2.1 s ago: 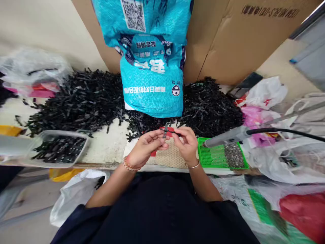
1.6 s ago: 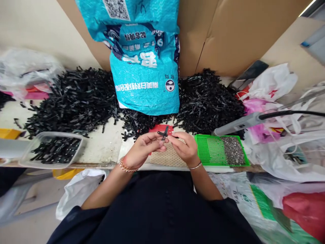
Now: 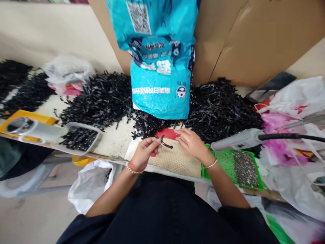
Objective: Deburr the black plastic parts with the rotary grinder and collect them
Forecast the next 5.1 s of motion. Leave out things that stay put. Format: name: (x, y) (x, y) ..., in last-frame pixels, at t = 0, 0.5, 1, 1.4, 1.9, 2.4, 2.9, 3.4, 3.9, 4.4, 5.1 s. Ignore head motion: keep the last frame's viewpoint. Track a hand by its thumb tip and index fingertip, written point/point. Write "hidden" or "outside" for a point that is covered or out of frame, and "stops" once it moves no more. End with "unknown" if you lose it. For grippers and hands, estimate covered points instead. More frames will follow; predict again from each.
black plastic part with curved arms: (166, 143) (145, 159) (139, 156) (148, 173) (152, 187) (146, 172) (144, 167) (148, 170) (134, 171) (135, 169) (154, 160)
small black plastic piece: hidden hidden (171, 129) (153, 165) (156, 173) (150, 163) (150, 153) (153, 154) (139, 157) (140, 155) (161, 149)
left hand: (164, 141)/(160, 147) (140, 153)/(143, 157) (133, 151)/(139, 152) (137, 169)/(147, 166) (138, 190)/(150, 182) (134, 177)/(146, 173) (130, 174)/(140, 170) (131, 177)/(143, 172) (117, 181)/(133, 176) (119, 170)/(131, 166) (147, 157)/(150, 157)
right hand: (176, 139)/(173, 133) (177, 128)/(176, 129) (172, 129)/(172, 130) (150, 160)/(154, 162) (150, 168)/(153, 163) (143, 160)/(150, 150) (145, 152)/(152, 144) (149, 157)/(156, 148) (134, 161)/(144, 150) (137, 154)/(146, 144) (156, 155)/(158, 142)

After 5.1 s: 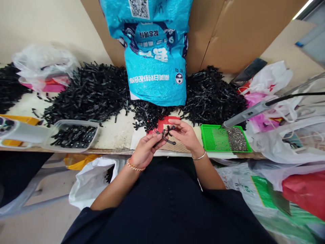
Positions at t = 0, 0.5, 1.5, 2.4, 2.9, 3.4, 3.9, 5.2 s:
black plastic part with curved arms: (167, 138) (165, 138) (166, 143) (165, 141) (165, 142) (157, 151) (148, 164) (160, 144)
left hand: (163, 135)/(162, 136) (161, 134)/(160, 137) (167, 141)/(165, 146) (167, 140)/(164, 144) (167, 138)/(163, 146) (157, 153)/(156, 155) (140, 173)/(148, 166) (161, 143)/(160, 144)
right hand: (169, 133)/(167, 123) (171, 136)/(167, 131) (166, 135)/(165, 130) (164, 134)/(165, 130) (164, 131)/(165, 128) (155, 142)/(159, 132) (149, 155)/(158, 142) (160, 151)/(163, 143)

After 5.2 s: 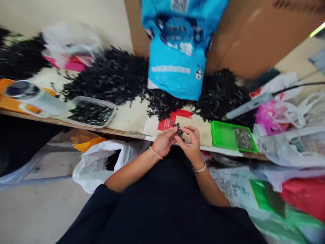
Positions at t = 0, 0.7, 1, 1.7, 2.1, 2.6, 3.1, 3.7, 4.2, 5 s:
black plastic part with curved arms: (178, 131) (189, 123) (189, 123) (198, 130) (204, 131) stops
gray corded rotary grinder: (249, 106) (249, 106) (249, 106) (251, 107) (266, 118) (265, 135) (265, 136) (267, 136) (251, 114) (246, 114)
left hand: (180, 129)/(178, 131) (196, 126)/(189, 126) (196, 126)/(190, 126) (202, 130)/(197, 129) (210, 133)/(204, 131) stops
right hand: (177, 137)/(180, 130) (192, 131)/(193, 125) (193, 130)/(192, 127) (225, 115)/(242, 109) (241, 123)/(246, 115) (245, 133)/(241, 132) (245, 134)/(240, 132) (248, 133)/(244, 132) (237, 111)/(229, 112) (231, 112)/(223, 112)

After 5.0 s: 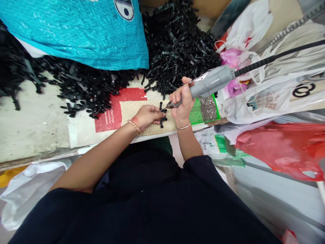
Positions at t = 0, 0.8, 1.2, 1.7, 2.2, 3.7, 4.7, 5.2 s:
gray corded rotary grinder: (206, 84) (205, 86) (204, 87) (195, 80) (230, 89) (224, 109) (223, 109) (225, 111)
left hand: (170, 115)/(163, 115) (170, 116)/(162, 115) (171, 116)/(162, 115) (171, 117)/(162, 116) (169, 114)/(162, 114) (164, 112)/(163, 114) (165, 113)/(162, 113) (167, 113)/(163, 113)
right hand: (187, 80)/(180, 81) (186, 84)/(181, 80) (182, 86)/(180, 84) (171, 85)/(168, 86) (199, 90)/(196, 84) (206, 109)/(203, 105) (205, 109)/(202, 104) (210, 108)/(206, 104)

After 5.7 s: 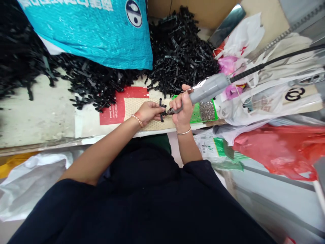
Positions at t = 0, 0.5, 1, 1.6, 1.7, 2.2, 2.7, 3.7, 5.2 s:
gray corded rotary grinder: (204, 91) (202, 90) (202, 92) (201, 92) (199, 92) (191, 90) (228, 101) (221, 106) (200, 85)
left hand: (169, 110)/(163, 110) (169, 109)/(163, 110) (168, 110)/(163, 111) (168, 109)/(163, 110) (168, 110)/(163, 110) (170, 110)/(162, 111) (169, 109)/(163, 110) (164, 115)/(163, 111) (165, 114)/(164, 110)
right hand: (186, 88)/(180, 89) (186, 89)/(180, 88) (184, 90)/(180, 88) (182, 92)/(178, 90) (180, 92)/(177, 90) (169, 98)/(167, 97) (211, 99)/(209, 97) (206, 105)/(204, 103) (183, 79)/(175, 78)

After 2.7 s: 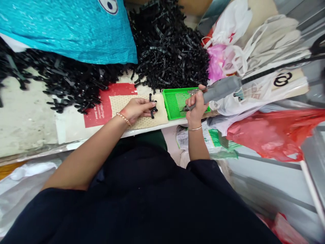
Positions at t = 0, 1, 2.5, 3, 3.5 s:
gray corded rotary grinder: (217, 91) (212, 97) (188, 75) (185, 76) (175, 72)
left hand: (159, 104)/(154, 105) (155, 110)/(154, 106) stops
right hand: (200, 90)/(198, 88) (196, 97)/(195, 95) (169, 70)/(162, 70) (164, 76)/(163, 73) (153, 80)/(154, 81)

